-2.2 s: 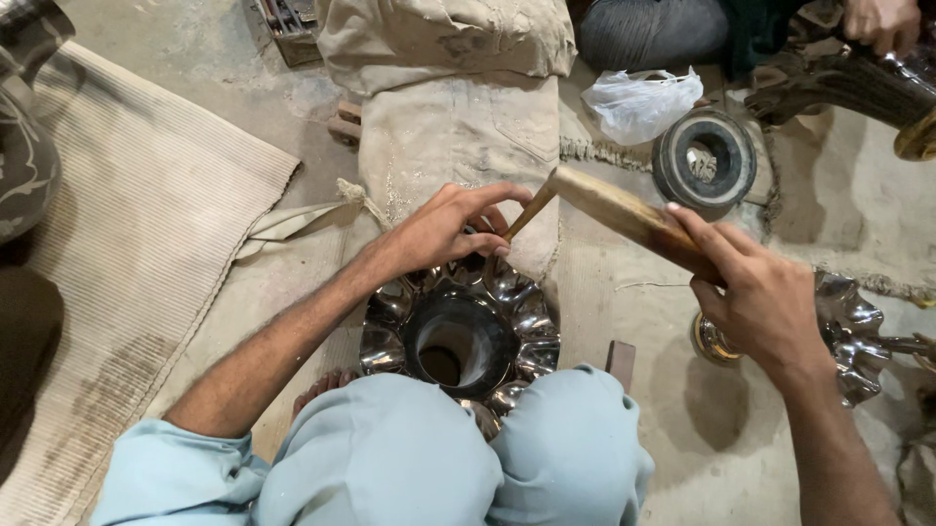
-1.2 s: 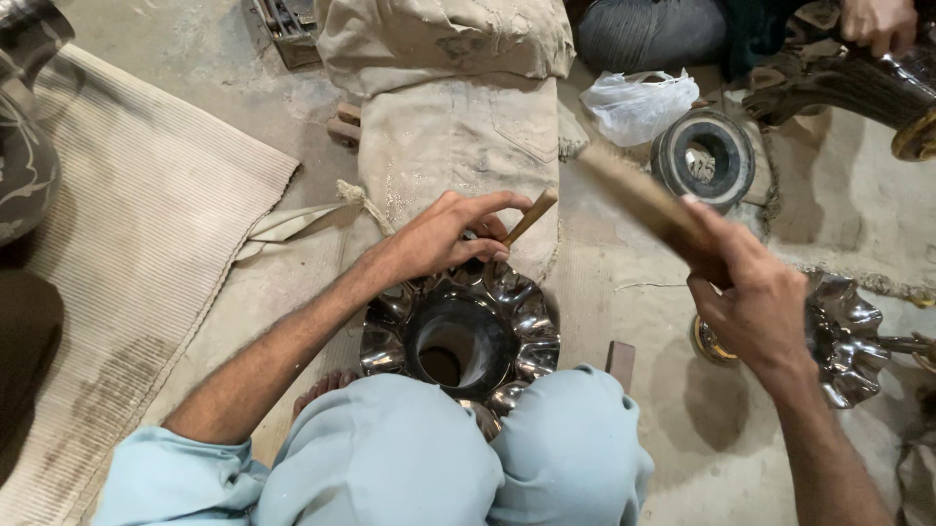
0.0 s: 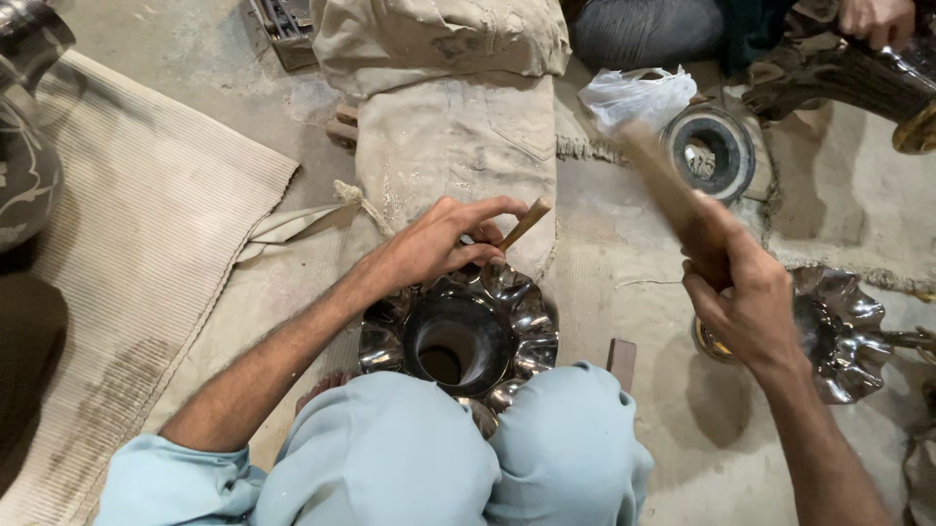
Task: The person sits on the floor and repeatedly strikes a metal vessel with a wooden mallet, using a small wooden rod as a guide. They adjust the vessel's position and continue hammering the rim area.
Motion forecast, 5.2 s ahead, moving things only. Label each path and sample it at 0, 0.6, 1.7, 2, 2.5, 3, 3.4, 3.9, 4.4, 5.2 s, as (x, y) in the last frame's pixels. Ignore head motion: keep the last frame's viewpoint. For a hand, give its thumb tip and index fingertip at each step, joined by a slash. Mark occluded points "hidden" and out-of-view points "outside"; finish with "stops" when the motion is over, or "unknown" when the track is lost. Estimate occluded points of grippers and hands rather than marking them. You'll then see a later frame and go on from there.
flat wooden mallet: (677, 205) (635, 235) (643, 223) (656, 219) (636, 244) (622, 250) (665, 188) (658, 170) (640, 205) (640, 205)
small wooden rod: (521, 228) (521, 228) (522, 230) (520, 232) (516, 216) (517, 202) (522, 204) stops
left hand: (500, 259)/(526, 210) (501, 260)/(525, 211) (505, 263)/(525, 212) (506, 265)/(525, 215) (508, 245)/(525, 197) (518, 238)/(518, 187) (520, 240)/(523, 187) (519, 243)/(525, 193) stops
right hand: (686, 275)/(693, 200) (677, 280)/(678, 206) (686, 274)/(680, 208) (681, 275)/(684, 212) (687, 296)/(669, 227) (659, 299)/(653, 242) (688, 258)/(698, 188) (696, 249)/(693, 176) (701, 258)/(694, 186) (700, 265)/(690, 192)

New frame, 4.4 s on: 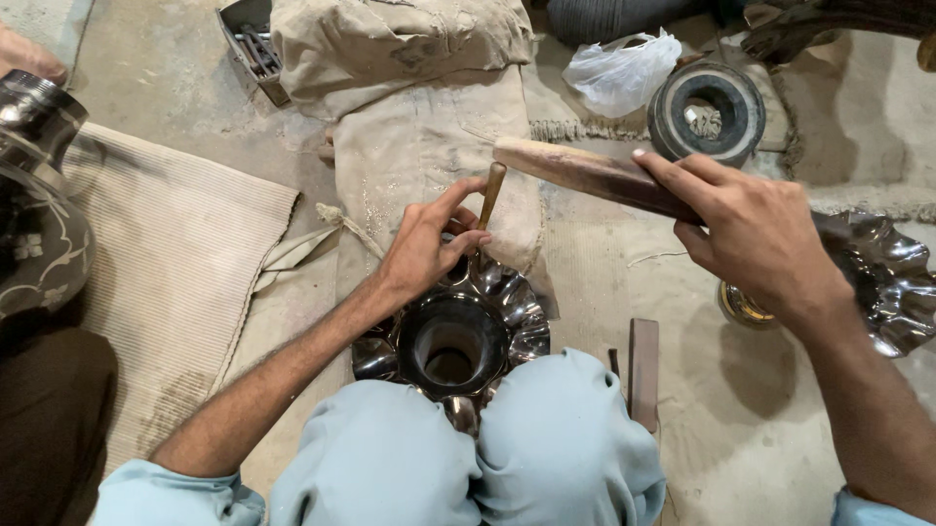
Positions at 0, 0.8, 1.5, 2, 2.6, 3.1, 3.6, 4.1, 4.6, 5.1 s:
flat wooden mallet: (603, 178) (603, 178) (600, 187) (624, 177) (596, 188) (596, 187) (600, 190) (597, 190) (608, 182) (597, 293)
small wooden rod: (488, 202) (487, 202) (486, 206) (485, 208) (487, 211) (488, 212) (487, 214) (483, 216) (485, 219) (319, 211)
left hand: (487, 237)/(488, 183) (487, 239)/(487, 187) (487, 242)/(486, 191) (484, 244)/(483, 190) (484, 246)/(485, 195) (482, 247)/(484, 196) (479, 249)/(486, 196) (479, 253)/(483, 198) (478, 257)/(486, 198) (343, 243)/(332, 217)
right hand: (675, 222)/(652, 149) (675, 229)/(648, 157) (666, 235)/(650, 156) (662, 228)/(650, 149) (666, 232)/(639, 164) (665, 231)/(642, 162) (665, 235)/(643, 168) (660, 236)/(636, 169) (654, 236)/(637, 168) (592, 343)/(603, 316)

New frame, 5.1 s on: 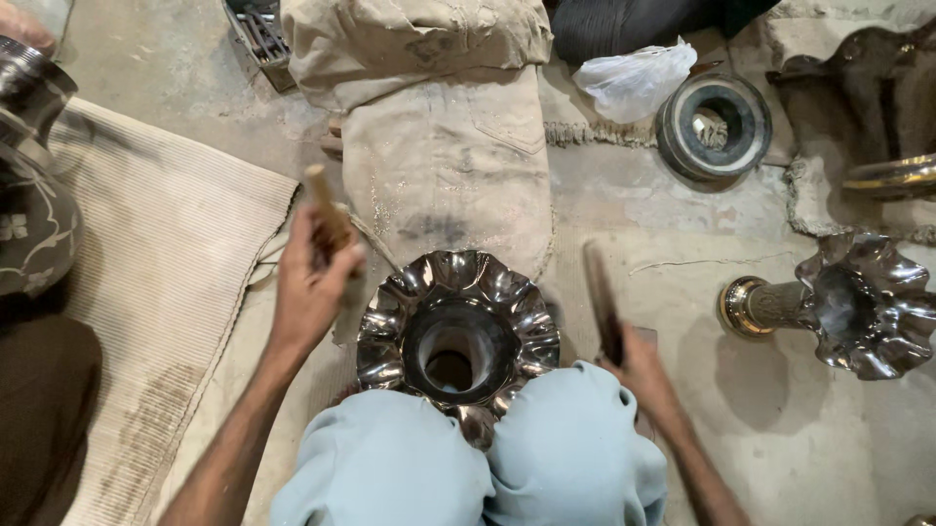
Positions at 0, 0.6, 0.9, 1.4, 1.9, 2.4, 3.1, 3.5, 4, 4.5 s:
flat wooden mallet: (603, 304) (568, 341) (569, 343) (571, 347) (573, 352) (627, 345) (671, 187) (647, 192) (644, 171) (647, 165)
small wooden rod: (331, 212) (326, 318) (330, 370) (319, 234) (501, 201) (520, 200) (529, 202) (530, 204) (523, 204) (518, 213)
left hand: (355, 247)/(343, 219) (358, 319)/(350, 359) (358, 388)/(358, 410) (327, 260)/(338, 249) (505, 238)/(500, 183) (513, 241)/(524, 186) (516, 241)/(531, 188) (517, 243)/(531, 192) (516, 246)/(526, 193) (509, 249)/(517, 200)
right hand: (596, 354)/(608, 327) (547, 399)/(551, 382) (563, 384)/(565, 371) (574, 368)/(567, 362) (587, 387)/(591, 365) (623, 346)/(618, 367) (686, 258)/(707, 196) (704, 263)/(695, 181) (688, 246)/(685, 162) (678, 249)/(682, 158)

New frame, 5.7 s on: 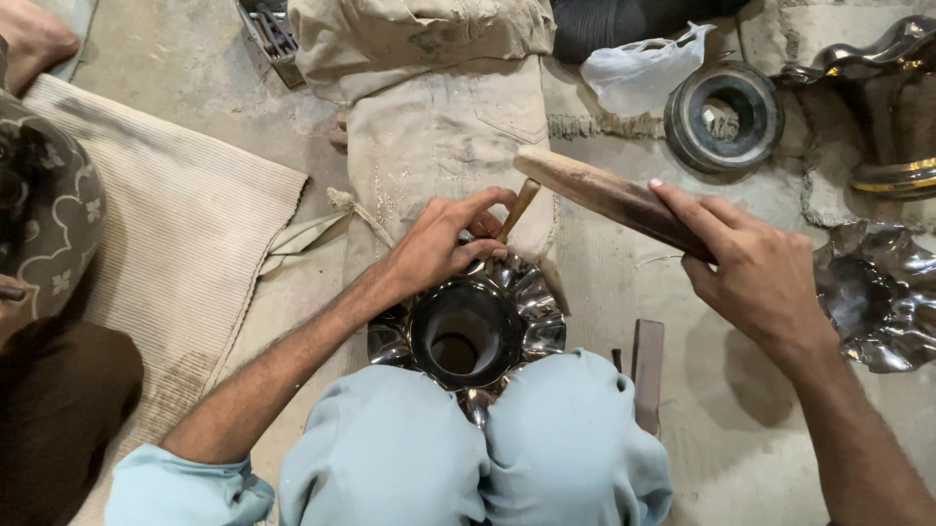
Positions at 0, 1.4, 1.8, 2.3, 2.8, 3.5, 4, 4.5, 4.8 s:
flat wooden mallet: (617, 203) (633, 218) (664, 169) (697, 159) (662, 179) (662, 181) (644, 197) (637, 203) (644, 196)
small wooden rod: (515, 213) (521, 185) (526, 188) (527, 198) (521, 189) (523, 197) (524, 198) (525, 205) (518, 205)
left hand: (503, 249)/(513, 200) (506, 224)/(523, 166) (504, 223)/(528, 172) (505, 229)/(530, 180) (503, 225)/(524, 170) (504, 232)/(526, 178) (503, 236)/(525, 181) (505, 240)/(526, 189) (499, 239)/(519, 188)
right hand: (687, 261)/(663, 186) (655, 277)/(677, 221) (688, 241)/(699, 161) (689, 240)/(719, 171) (693, 256)/(689, 173) (703, 246)/(703, 169) (705, 255)/(688, 181) (704, 257)/(682, 187) (704, 251)/(687, 180)

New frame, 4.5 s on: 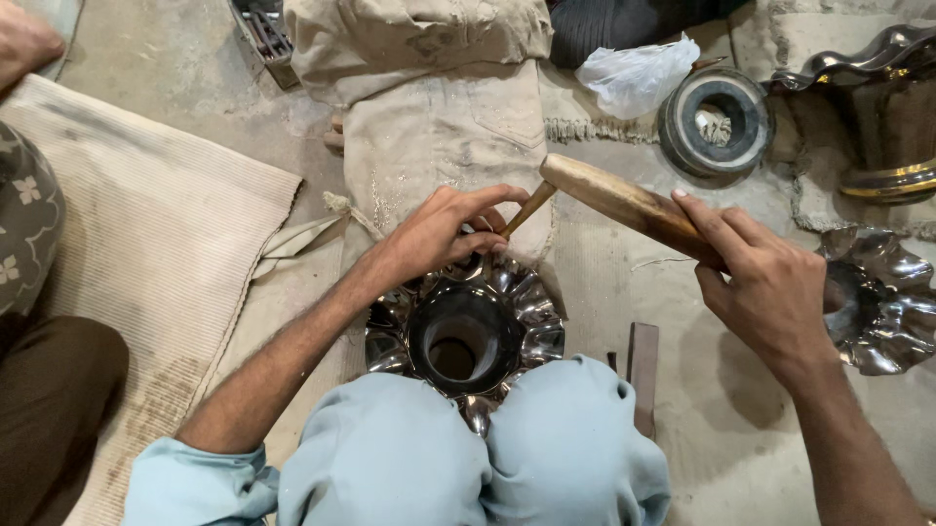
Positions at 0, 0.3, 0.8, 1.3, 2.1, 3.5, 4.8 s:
flat wooden mallet: (638, 210) (645, 204) (634, 209) (630, 211) (628, 215) (615, 234) (641, 146)
small wooden rod: (526, 212) (519, 212) (517, 213) (514, 215) (511, 219) (504, 192) (505, 198)
left hand: (506, 247)/(528, 196) (501, 246)/(520, 195) (501, 248)/(517, 197) (501, 250)/(517, 197) (498, 252)/(513, 204) (507, 230)/(502, 179) (504, 234)/(507, 181)
right hand: (704, 264)/(682, 195) (704, 259)/(688, 189) (702, 259)/(679, 194) (699, 257)/(674, 192) (698, 264)/(674, 196) (675, 279)/(644, 221) (694, 223)/(688, 139)

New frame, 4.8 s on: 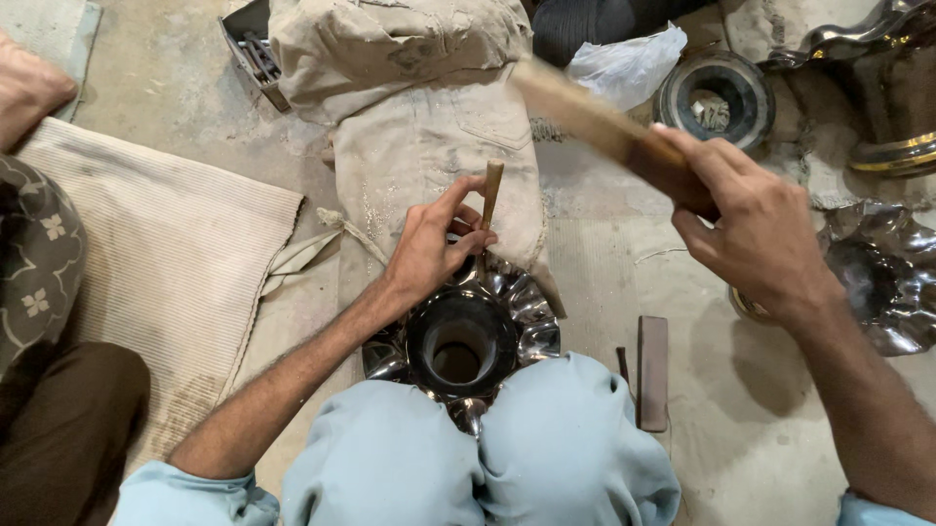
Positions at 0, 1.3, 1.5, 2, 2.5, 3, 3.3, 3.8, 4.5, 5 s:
flat wooden mallet: (619, 139) (610, 178) (610, 188) (607, 188) (603, 192) (607, 196) (614, 190) (619, 189) (608, 210) (623, 235)
small wooden rod: (490, 200) (495, 206) (496, 206) (495, 208) (496, 210) (497, 212) (497, 211) (496, 216) (496, 225) (495, 235)
left hand: (492, 235)/(490, 183) (492, 240)/(493, 195) (494, 240)/(497, 193) (492, 243)/(493, 199) (491, 244)/(493, 195) (491, 248)/(493, 197) (489, 248)/(494, 198) (488, 249)/(494, 198) (487, 260)/(497, 203) (483, 255)/(499, 204)
right hand: (678, 211)/(663, 128) (677, 234)/(657, 163) (685, 239)/(655, 173) (681, 242)/(649, 173) (677, 242)/(640, 174) (677, 242)/(644, 176) (674, 241)/(655, 172) (670, 246)/(655, 172) (677, 262)/(645, 193) (677, 288)/(661, 224)

